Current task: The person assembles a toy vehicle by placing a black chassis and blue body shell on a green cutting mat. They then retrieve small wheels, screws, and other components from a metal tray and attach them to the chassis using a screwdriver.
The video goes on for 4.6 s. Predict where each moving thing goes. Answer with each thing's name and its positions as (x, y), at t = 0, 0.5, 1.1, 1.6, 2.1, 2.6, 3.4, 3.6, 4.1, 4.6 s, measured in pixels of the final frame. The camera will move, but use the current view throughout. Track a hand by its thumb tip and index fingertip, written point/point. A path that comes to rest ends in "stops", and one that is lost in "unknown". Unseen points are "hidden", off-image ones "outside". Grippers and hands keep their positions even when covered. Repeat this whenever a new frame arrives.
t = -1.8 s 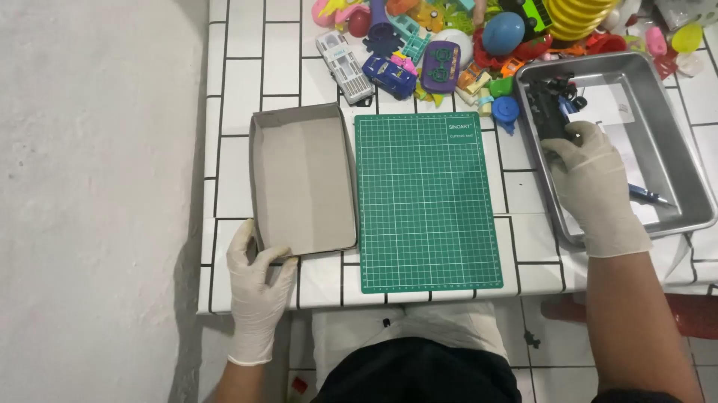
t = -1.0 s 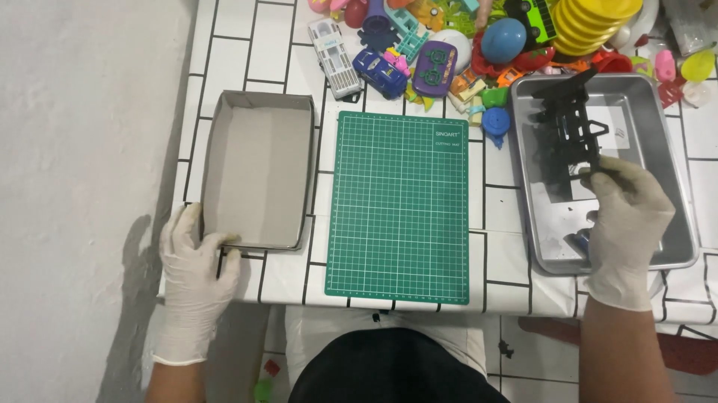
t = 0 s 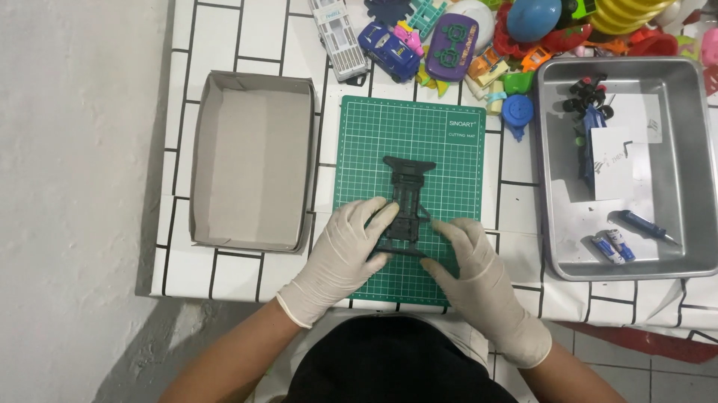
blue car body shell: (592, 129) (592, 129) (592, 129) (592, 129) (592, 129) (611, 145) (491, 203) (443, 210) stops
right hand: (429, 264)/(434, 226) (415, 262)/(424, 206) (412, 261)/(424, 206) (411, 260)/(424, 206) (587, 176)/(598, 164) (633, 171)/(621, 167) (521, 217)/(512, 216) (472, 218)/(461, 216) (446, 254)/(447, 203) (434, 259)/(441, 213)

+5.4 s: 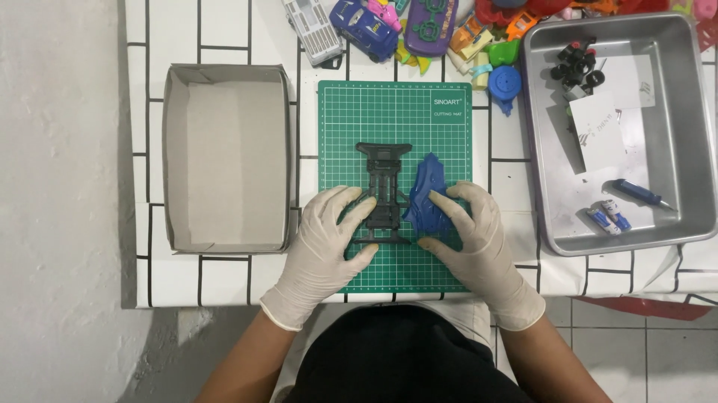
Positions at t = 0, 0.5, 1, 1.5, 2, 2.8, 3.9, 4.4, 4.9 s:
sticker sheet with white back: (597, 131) (597, 131) (599, 123) (671, 124) (652, 133) hidden hidden hidden hidden
right hand: (421, 241)/(430, 194) (439, 237)/(453, 205) (572, 152)/(599, 125) (691, 135)/(670, 135) (650, 134)/(648, 112) (601, 129)/(585, 124) (600, 129)/(586, 133) (603, 139)/(586, 142) (585, 139)/(582, 144)

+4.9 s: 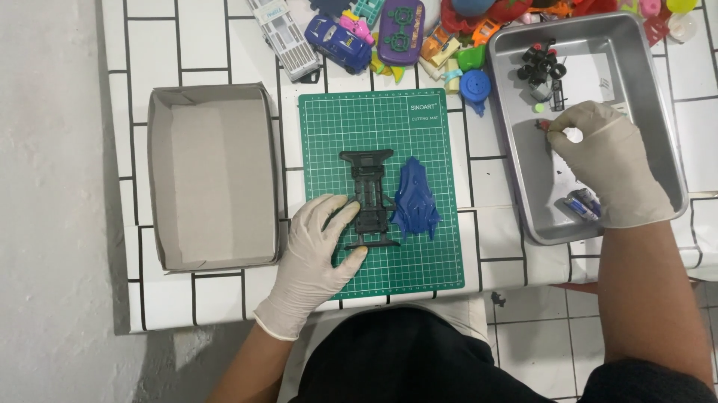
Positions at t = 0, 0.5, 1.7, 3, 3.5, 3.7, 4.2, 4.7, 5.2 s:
bunch of small silver screws: hidden hidden hidden (400, 248) (386, 256) stops
left hand: (365, 245)/(356, 206) (365, 245)/(357, 206) (364, 245)/(356, 207) (372, 257)/(364, 207) (373, 258)/(365, 208) (377, 262)/(372, 218) (380, 263)/(371, 238) (388, 272)/(382, 264) (386, 265)/(379, 255)
right hand: (555, 132)/(553, 138) (557, 135)/(550, 128) (557, 133)/(548, 132) (411, 267)/(404, 259) (410, 259)/(403, 255) (460, 233)/(459, 232) (545, 142)/(551, 138) (485, 209)/(478, 210) (406, 264)/(407, 260)

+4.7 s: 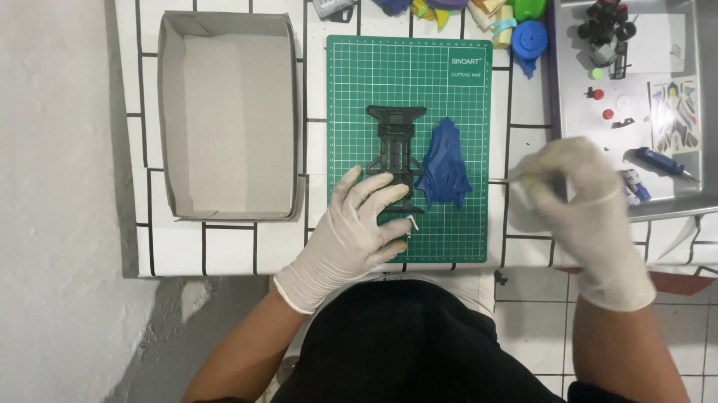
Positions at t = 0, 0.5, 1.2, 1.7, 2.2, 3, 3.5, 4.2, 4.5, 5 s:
left hand: (409, 239)/(404, 230) (406, 232)/(400, 221) (401, 226)/(398, 211) (402, 226)/(397, 207) (401, 223)/(397, 207) (382, 170)/(381, 152) (381, 165)/(382, 146) (374, 158)/(379, 144) stops
right hand: (524, 180)/(517, 180) (428, 233)/(430, 228) (420, 228)/(420, 218) (414, 231)/(412, 220) (423, 239)/(417, 223) (610, 109)/(604, 104) (606, 99)/(602, 97) (625, 13)/(626, 3) (620, 22)/(618, 17) (636, 8)/outside

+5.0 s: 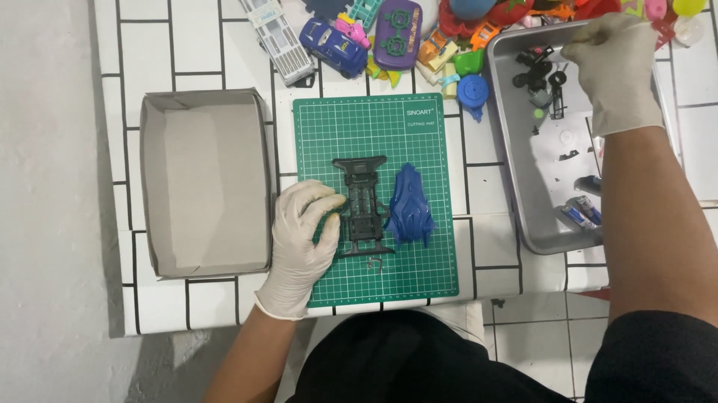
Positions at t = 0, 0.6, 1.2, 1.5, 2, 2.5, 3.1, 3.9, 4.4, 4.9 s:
bunch of small red rollers: hidden hidden hidden hidden (526, 56) (526, 50) (527, 40) (320, 198) (321, 200) (323, 204)
left hand: (333, 209)/(341, 200) (336, 210)/(342, 203) (336, 208)/(342, 203) (336, 207)/(342, 203) (336, 208)/(343, 205) (333, 209)/(342, 207) (330, 211)/(333, 199) (336, 247)/(295, 201) (337, 246)/(300, 200) (335, 245)/(302, 200)
right hand: (567, 53)/(571, 39) (546, 62)/(539, 56) (542, 55)/(540, 41) (526, 65)/(516, 61) (525, 60)/(524, 54) (525, 52)/(529, 53) (526, 47)/(529, 43) (324, 199)/(325, 198) (331, 196)/(329, 199) (322, 191)/(319, 194)

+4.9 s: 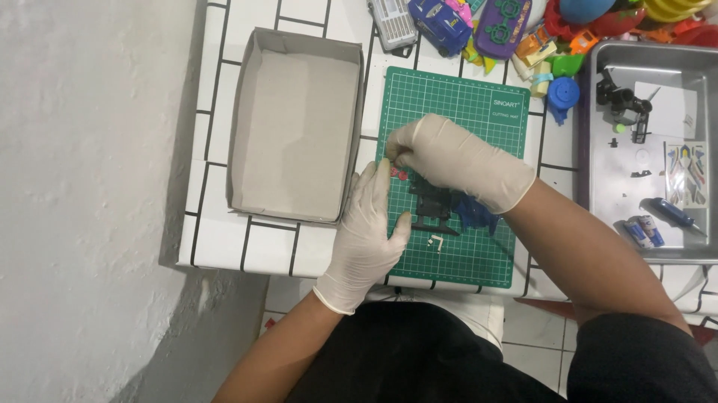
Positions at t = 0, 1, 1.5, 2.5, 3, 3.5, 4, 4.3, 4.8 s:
black rubber tire: hidden hidden hidden (645, 102) (596, 97) (500, 97) stops
black rubber tire: hidden hidden hidden hidden hidden (646, 104) (647, 103) (630, 117) (503, 122)
left hand: (405, 215)/(387, 163) (409, 219)/(400, 168) (409, 217)/(403, 169) stops
right hand: (402, 161)/(396, 164) (411, 164)/(405, 163) (441, 147)/(430, 142) (619, 104)/(618, 92) (581, 114)/(577, 88) (498, 106)/(490, 92) (648, 114)/(634, 100) (637, 117)/(627, 115) (504, 130)/(498, 121)

